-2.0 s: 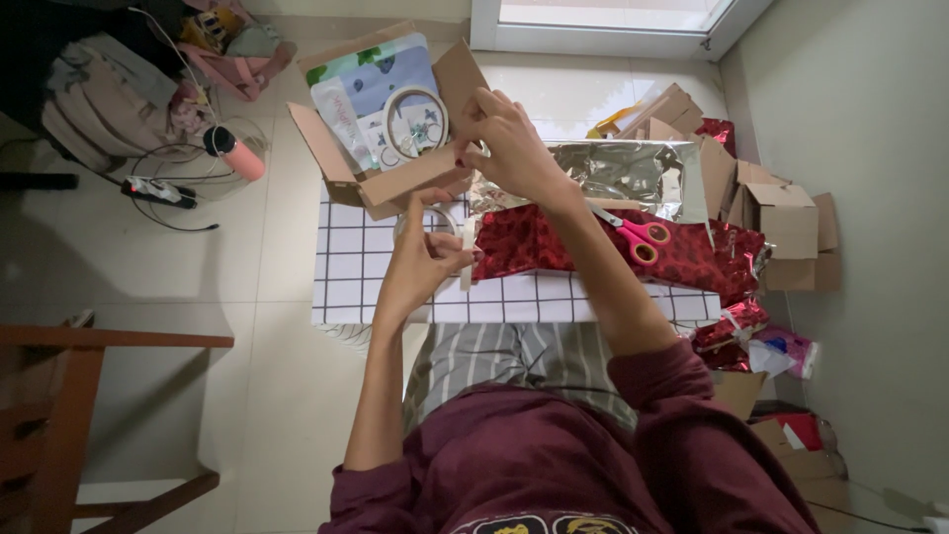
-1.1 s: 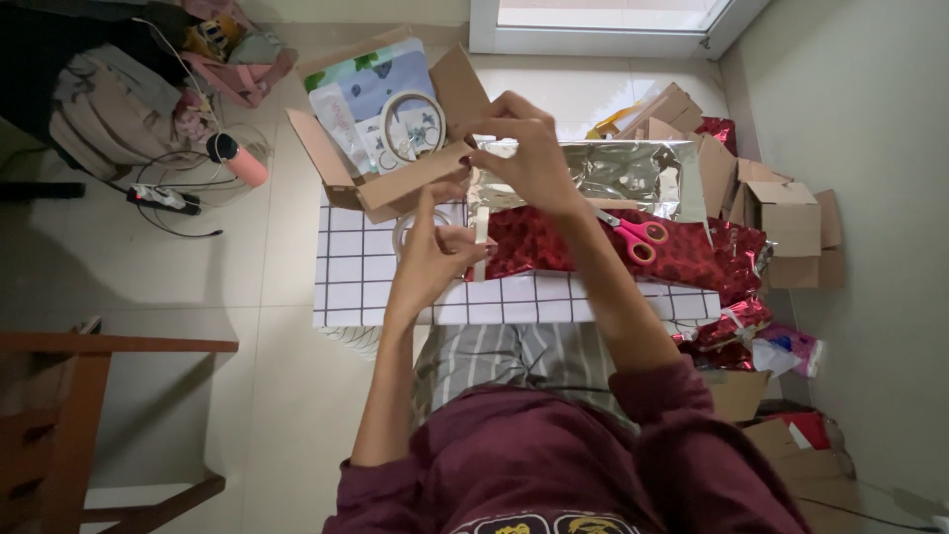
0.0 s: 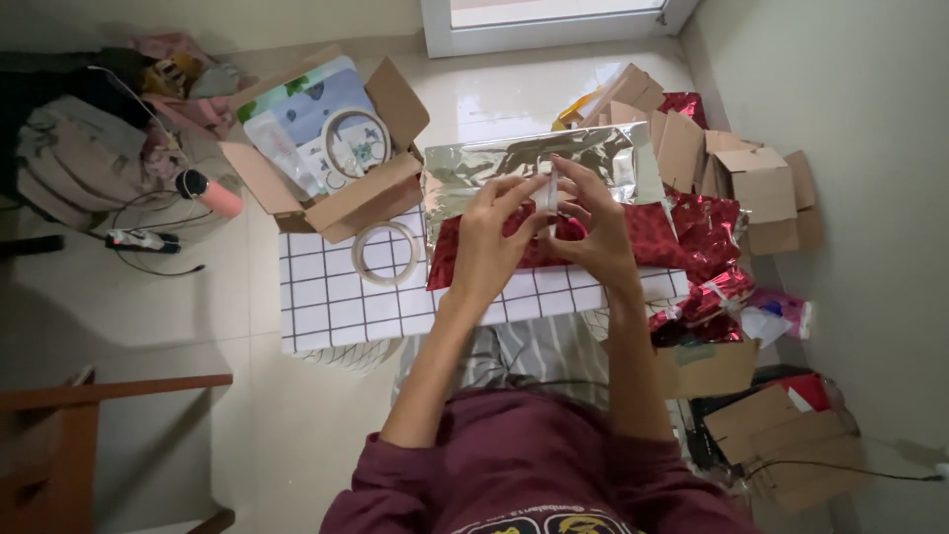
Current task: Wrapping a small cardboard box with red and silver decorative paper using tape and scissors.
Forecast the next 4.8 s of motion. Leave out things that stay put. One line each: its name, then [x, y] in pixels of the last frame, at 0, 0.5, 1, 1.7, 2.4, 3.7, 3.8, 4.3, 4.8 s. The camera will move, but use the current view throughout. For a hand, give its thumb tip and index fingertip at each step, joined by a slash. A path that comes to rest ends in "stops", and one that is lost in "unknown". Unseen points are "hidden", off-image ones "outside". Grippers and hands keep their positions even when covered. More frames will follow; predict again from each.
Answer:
left hand: [553, 216]/[549, 179] [542, 211]/[542, 185] [540, 208]/[541, 186] [536, 201]/[541, 178] [536, 206]/[536, 199] [523, 173]/[529, 174] [521, 173]/[529, 176] [536, 195]/[537, 181] [538, 192]/[540, 181]
right hand: [537, 236]/[554, 160] [533, 232]/[555, 156] [530, 227]/[552, 158] [529, 224]/[554, 152] [526, 227]/[549, 158] [514, 236]/[538, 160] [514, 234]/[540, 158] [521, 234]/[547, 160] [522, 232]/[546, 159]

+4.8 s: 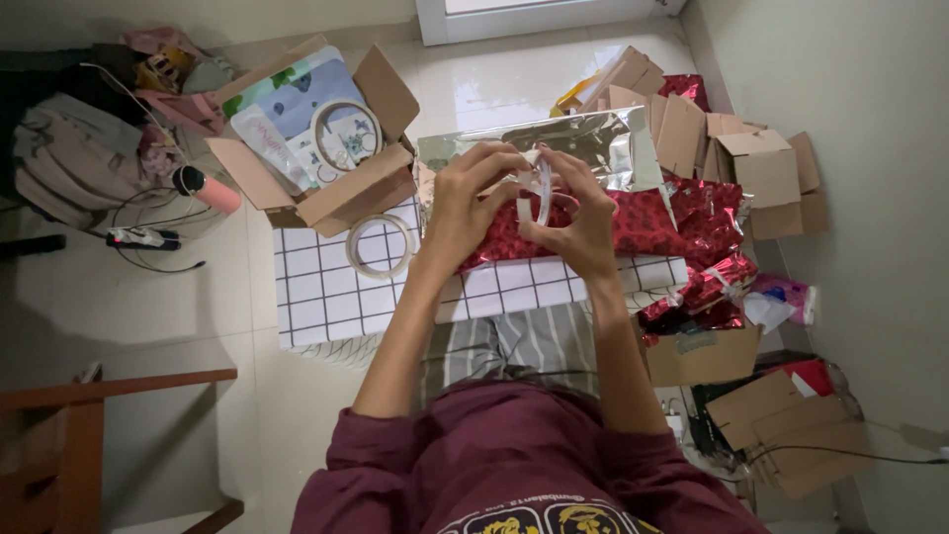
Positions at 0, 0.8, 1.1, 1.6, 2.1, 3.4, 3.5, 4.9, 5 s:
white tape roll: [535, 191] [530, 195] [527, 196] [530, 195] [521, 197] [502, 167] [503, 165] [508, 171] [510, 171]
left hand: [529, 182]/[531, 171] [524, 186]/[526, 174] [524, 191]/[526, 177] [516, 179]/[524, 173] [512, 170]/[514, 170] [530, 202]/[527, 192] [530, 203]/[528, 191] [532, 203]/[536, 194] [533, 203]/[537, 195]
right hand: [515, 224]/[538, 149] [508, 229]/[535, 152] [507, 233]/[532, 154] [511, 231]/[533, 153] [505, 235]/[522, 157] [537, 183]/[536, 182] [535, 182]/[535, 184] [557, 178]/[545, 180] [557, 177]/[545, 182]

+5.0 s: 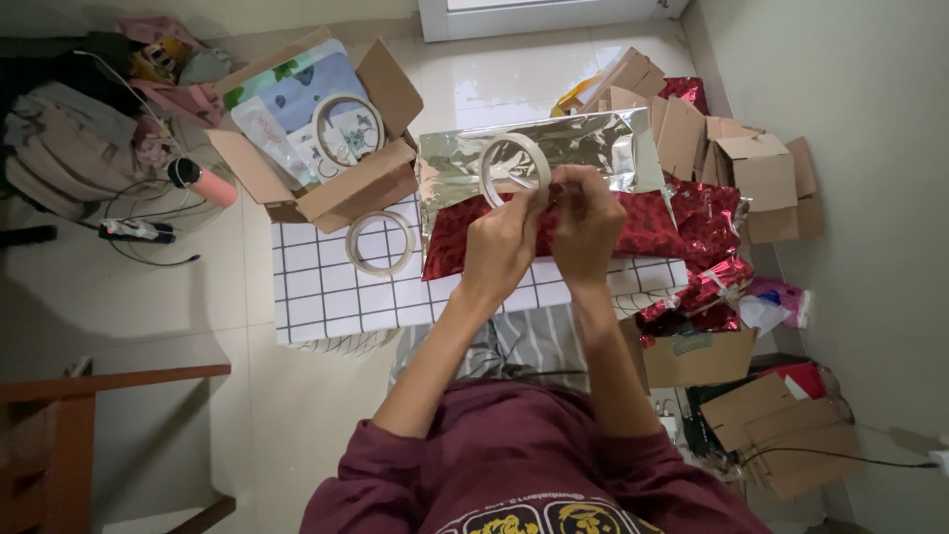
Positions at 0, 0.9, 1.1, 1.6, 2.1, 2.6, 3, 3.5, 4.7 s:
white tape roll: [515, 172] [520, 183] [519, 194] [535, 218] [533, 223] [521, 220] stops
left hand: [537, 205]/[541, 197] [544, 211]/[539, 205] [543, 211]/[538, 208] [547, 250]/[541, 180] [558, 239]/[540, 182] [542, 225]/[537, 170] [536, 223]/[535, 160] [528, 215]/[524, 147] [535, 211]/[531, 153]
right hand: [561, 180]/[550, 184] [556, 183]/[546, 186] [554, 181]/[545, 191] [553, 175]/[547, 185] [570, 168]/[558, 179] [562, 151]/[550, 156] [547, 142]/[544, 155] [581, 165]/[579, 165] [539, 148]/[540, 156]

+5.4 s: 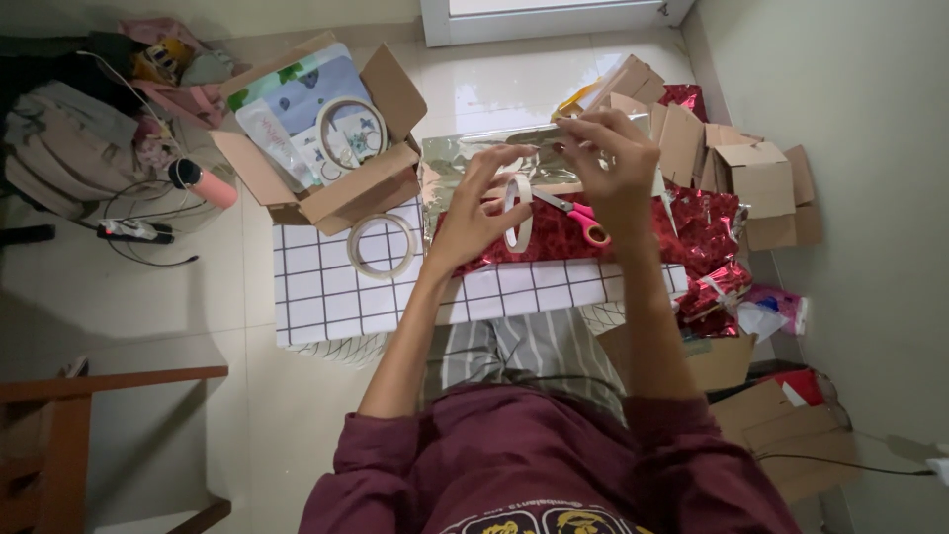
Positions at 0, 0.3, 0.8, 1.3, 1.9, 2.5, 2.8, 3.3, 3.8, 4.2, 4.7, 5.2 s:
white tape roll: [517, 214] [512, 210] [510, 207] [509, 207] [511, 210] [511, 211] [511, 211] [503, 210] [486, 218] [481, 234] [433, 252] [396, 262]
pink-handled scissors: [575, 212] [575, 212] [578, 211] [614, 176] [576, 186] [573, 188] [572, 188] [584, 183] [571, 219] stops
left hand: [537, 208]/[533, 146] [532, 201]/[525, 142] [528, 200]/[521, 141] [527, 202]/[520, 142] [533, 205]/[528, 146] [531, 205]/[528, 146] [533, 206]/[528, 146] [519, 206]/[505, 137] [508, 218]/[496, 148] [505, 240]/[497, 173] [459, 256]/[441, 191] [422, 265]/[397, 205]
right hand: [556, 139]/[555, 127] [582, 204]/[588, 197] [590, 235]/[599, 213] [634, 202]/[631, 163] [613, 211]/[593, 177] [615, 205]/[593, 177] [614, 203]/[595, 178] [619, 203]/[604, 173] [596, 240]/[580, 216] [534, 178]/[533, 159] [443, 185]/[445, 186] [398, 199]/[392, 200]

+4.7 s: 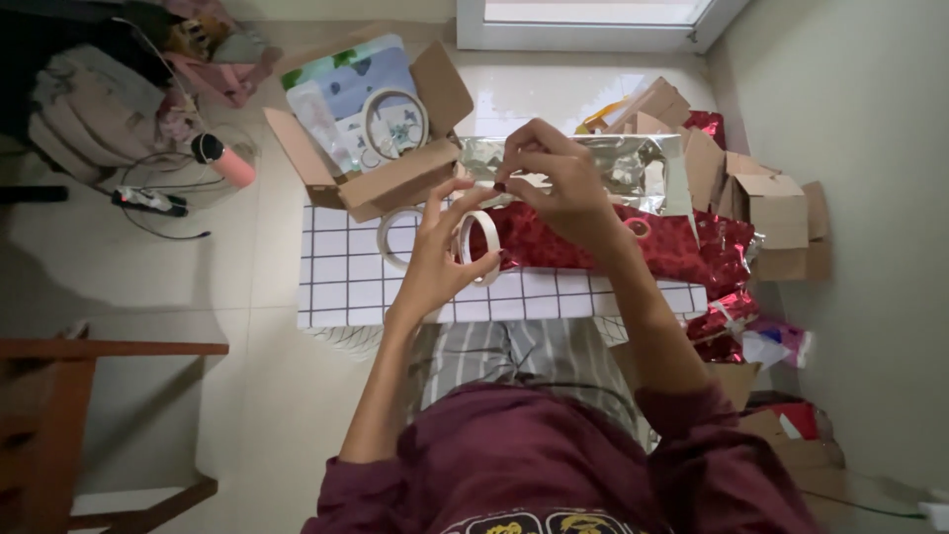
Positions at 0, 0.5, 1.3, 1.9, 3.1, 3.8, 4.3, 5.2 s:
white tape roll: [479, 248] [439, 254] [444, 255] [448, 257] [457, 266] [463, 273] [515, 243] [591, 193]
left hand: [503, 255]/[496, 188] [463, 259]/[448, 198] [465, 261]/[438, 193] [468, 259]/[446, 195] [474, 270]/[455, 210] [484, 280]/[466, 215] [536, 254]/[511, 192] [590, 202]/[592, 178]
right hand: [500, 183]/[502, 184] [452, 192]/[448, 192] [444, 178]/[445, 174] [443, 173]/[443, 173] [437, 182]/[426, 161] [471, 202]/[466, 166] [553, 206]/[547, 183] [564, 231]/[606, 153]

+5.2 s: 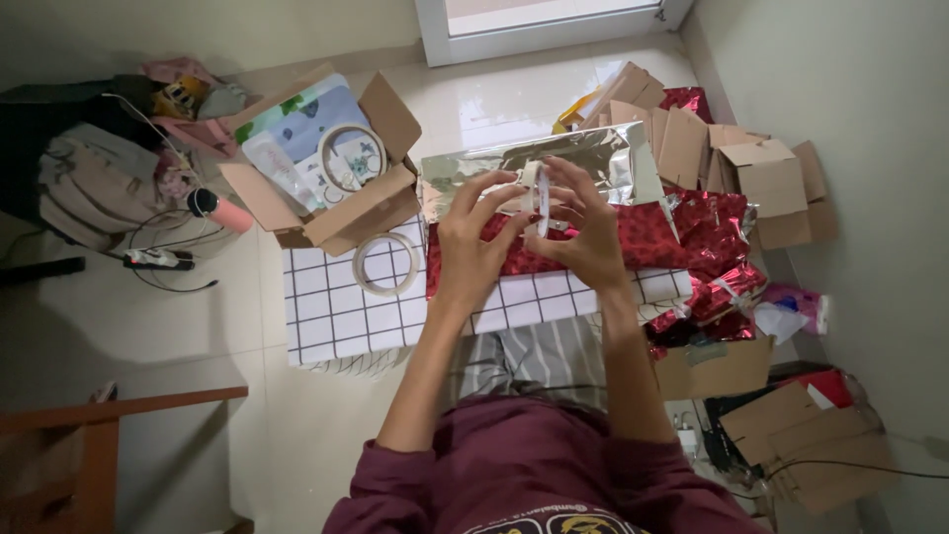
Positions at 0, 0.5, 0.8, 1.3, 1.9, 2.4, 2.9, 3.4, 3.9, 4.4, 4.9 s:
left hand: [534, 212]/[529, 188] [523, 211]/[518, 181] [522, 211]/[518, 188] [527, 208]/[524, 184] [521, 197]/[526, 183] [522, 190]/[523, 190] [517, 179]/[523, 181] [519, 189]/[519, 184] [515, 178]/[516, 183] [513, 185]/[510, 159] [518, 184]/[514, 180]

